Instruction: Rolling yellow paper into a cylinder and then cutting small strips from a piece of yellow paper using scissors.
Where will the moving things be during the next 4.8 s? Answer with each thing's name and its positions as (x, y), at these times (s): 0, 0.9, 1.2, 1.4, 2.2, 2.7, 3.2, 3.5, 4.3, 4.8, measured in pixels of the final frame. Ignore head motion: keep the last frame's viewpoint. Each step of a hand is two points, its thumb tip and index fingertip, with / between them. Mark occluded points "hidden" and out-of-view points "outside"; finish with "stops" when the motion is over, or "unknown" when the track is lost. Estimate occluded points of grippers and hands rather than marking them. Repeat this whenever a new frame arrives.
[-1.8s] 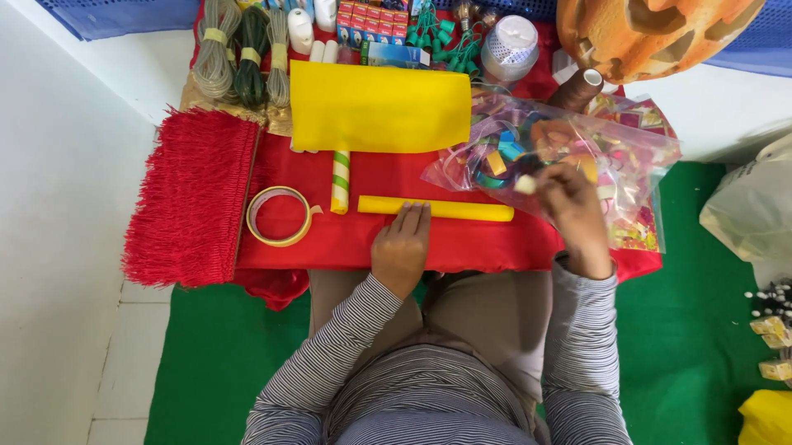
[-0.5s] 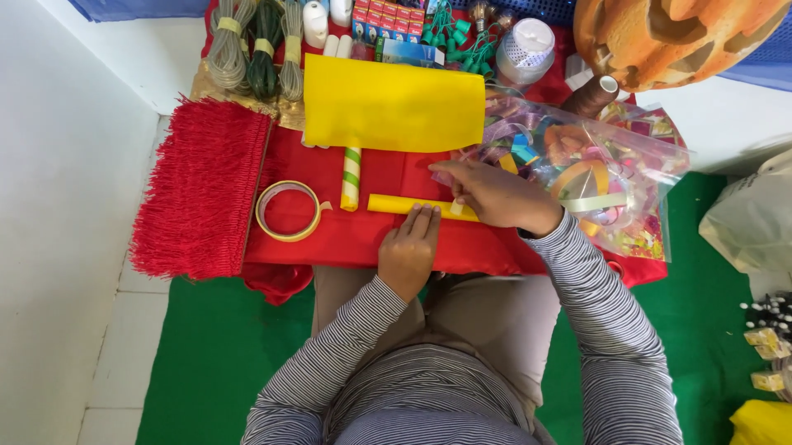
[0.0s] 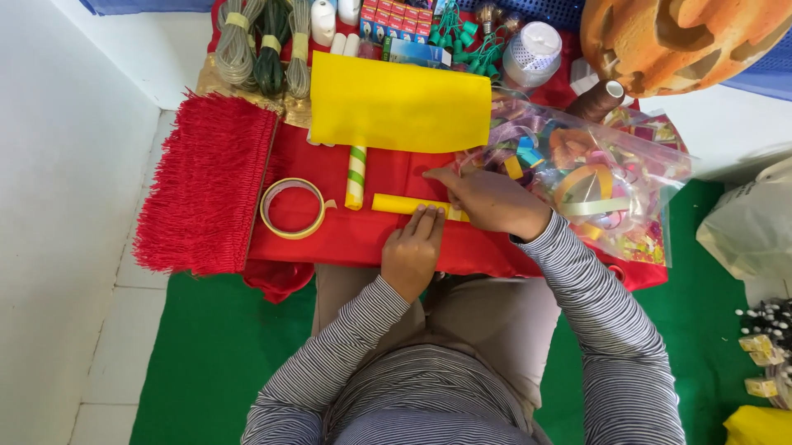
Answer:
right hand: (464, 203)/(429, 181) (465, 202)/(433, 179) (461, 205)/(434, 180) (459, 208)/(435, 179) (465, 204)/(452, 191) (452, 200)/(449, 189) (460, 211)/(458, 207) (463, 221)/(460, 205) stops

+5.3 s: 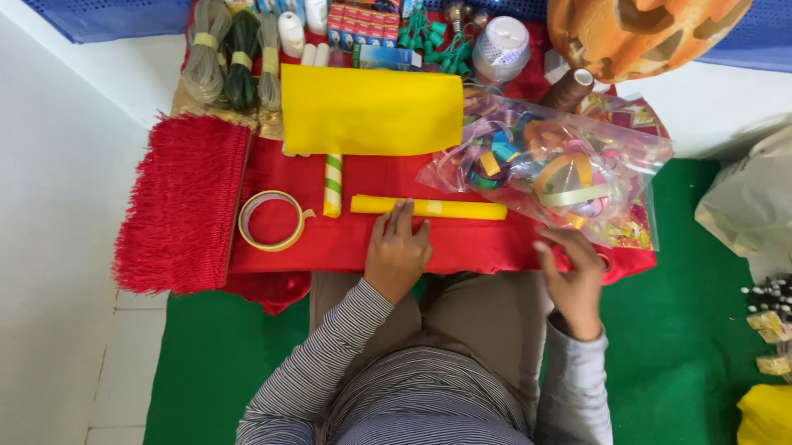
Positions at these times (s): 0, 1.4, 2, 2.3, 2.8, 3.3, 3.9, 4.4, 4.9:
roll of yellow masking tape: (271, 220) (273, 218) (359, 276) (426, 277) (427, 275) (430, 272) (430, 268) stops
black-handled scissors: hidden (573, 257) (544, 274) (510, 273) (493, 255) (487, 250) (490, 254) (502, 247) (510, 245)
left hand: (423, 236)/(427, 222) (297, 252)/(287, 227) (366, 293)/(360, 279) (430, 288)/(423, 273) (443, 293)/(439, 273) (449, 286)/(441, 274) (451, 278)/(443, 242) (449, 275)/(446, 237) (457, 272)/(464, 251)
right hand: (535, 243)/(537, 228) (577, 284)/(592, 264) (555, 307)/(562, 277) (489, 299)/(500, 274) (464, 277)/(478, 250) (460, 264)/(476, 242) (466, 270)/(478, 250) (472, 265)/(485, 243) (479, 264)/(493, 241)

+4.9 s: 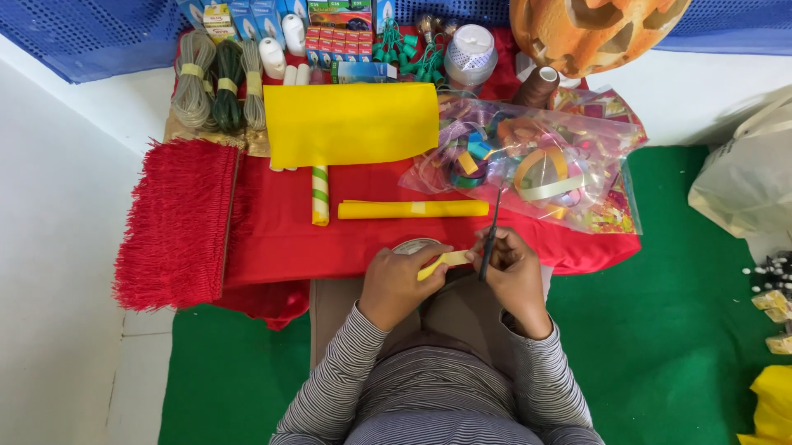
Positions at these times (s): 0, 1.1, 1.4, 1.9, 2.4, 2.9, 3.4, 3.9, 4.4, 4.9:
black-handled scissors: (491, 235) (479, 294) (473, 295) (475, 286) (470, 271) stops
left hand: (445, 266)/(451, 245) (445, 244)/(440, 229) (442, 241)/(437, 228) (446, 244)/(437, 229) (447, 246)/(440, 229) stops
right hand: (467, 257)/(478, 234) (480, 338)/(484, 306) (466, 333)/(467, 305) (465, 319)/(467, 293) (468, 305)/(461, 292) (475, 303)/(460, 290) (475, 303)/(459, 290) (477, 302)/(459, 292) (484, 308)/(459, 294) (483, 305)/(463, 293)

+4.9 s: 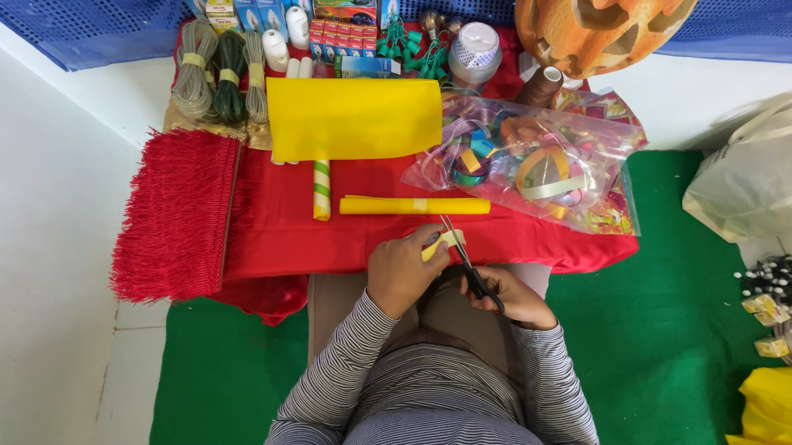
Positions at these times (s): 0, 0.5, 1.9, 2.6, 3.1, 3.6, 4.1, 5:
black-handled scissors: (469, 267) (469, 266) (473, 286) (475, 286) (519, 250) (511, 252) (561, 227) (559, 207)
left hand: (447, 246)/(442, 230) (448, 247)/(443, 230) (448, 258)/(445, 250) (445, 258)/(440, 251) (444, 254)/(443, 248) (449, 258)/(447, 249) (449, 259)/(441, 233) (449, 260)/(438, 235)
right hand: (481, 303)/(460, 291) (477, 305)/(461, 291) (482, 331)/(467, 311) (491, 331)/(469, 315) (473, 273)/(482, 258) (456, 262)/(480, 254) (531, 221)/(558, 216) (564, 216)/(580, 216)

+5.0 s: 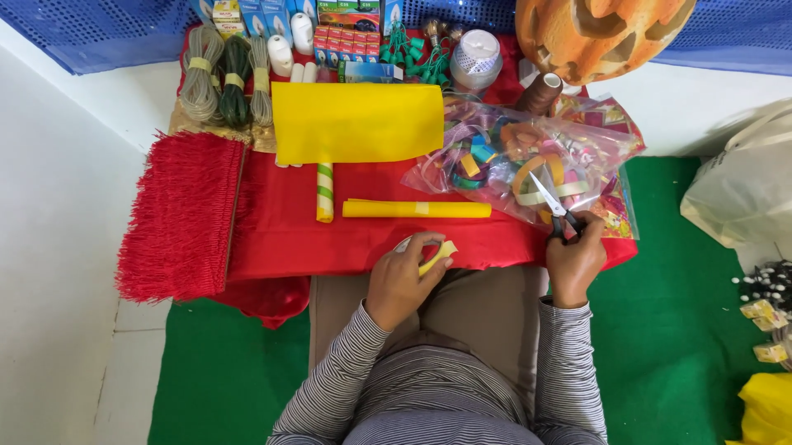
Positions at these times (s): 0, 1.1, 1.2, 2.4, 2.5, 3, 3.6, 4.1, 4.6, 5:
black-handled scissors: (558, 210) (532, 227) (532, 227) (477, 238) (483, 242) (503, 242) (503, 234) (511, 249) (524, 254) (523, 257)
left hand: (450, 261)/(439, 236) (450, 261)/(438, 236) (450, 261)/(438, 236) (433, 248)/(442, 240) (433, 246)/(441, 238) (441, 244)/(444, 239) (444, 248)/(445, 242) (452, 262)/(448, 246) stops
right hand: (562, 219)/(578, 218) (543, 250)/(555, 219) (543, 250)/(554, 219) (449, 252)/(470, 245) (452, 253)/(477, 248) (463, 255)/(489, 250) (473, 249)/(494, 244) (482, 266)/(498, 258) (486, 274)/(499, 266) (485, 273)/(498, 264)

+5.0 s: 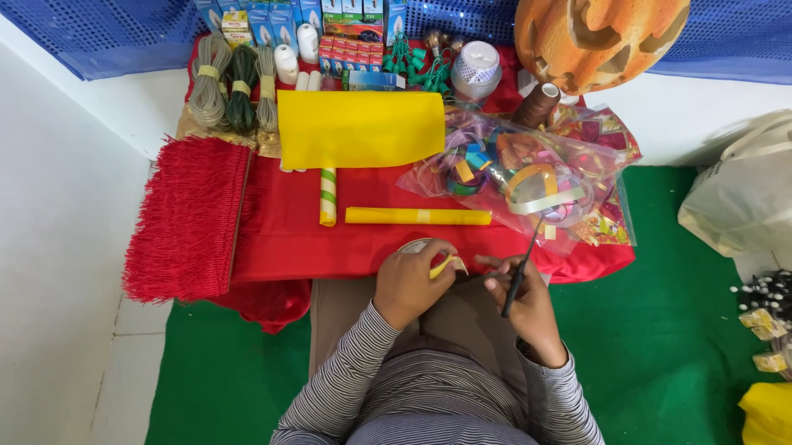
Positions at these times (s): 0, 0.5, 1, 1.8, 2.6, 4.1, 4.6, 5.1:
roll of yellow masking tape: (424, 260) (434, 254) (438, 247) (439, 251) stops
black-handled scissors: (523, 263) (501, 293) (479, 304) (470, 289) (474, 293) (472, 282) (471, 280) (481, 280)
right hand: (486, 279)/(499, 270) (478, 322)/(488, 300) (479, 338)/(472, 325) (461, 319)/(458, 313) (468, 323)/(460, 315) (470, 310)/(474, 314) (469, 309)/(476, 316) (469, 309)/(481, 313)

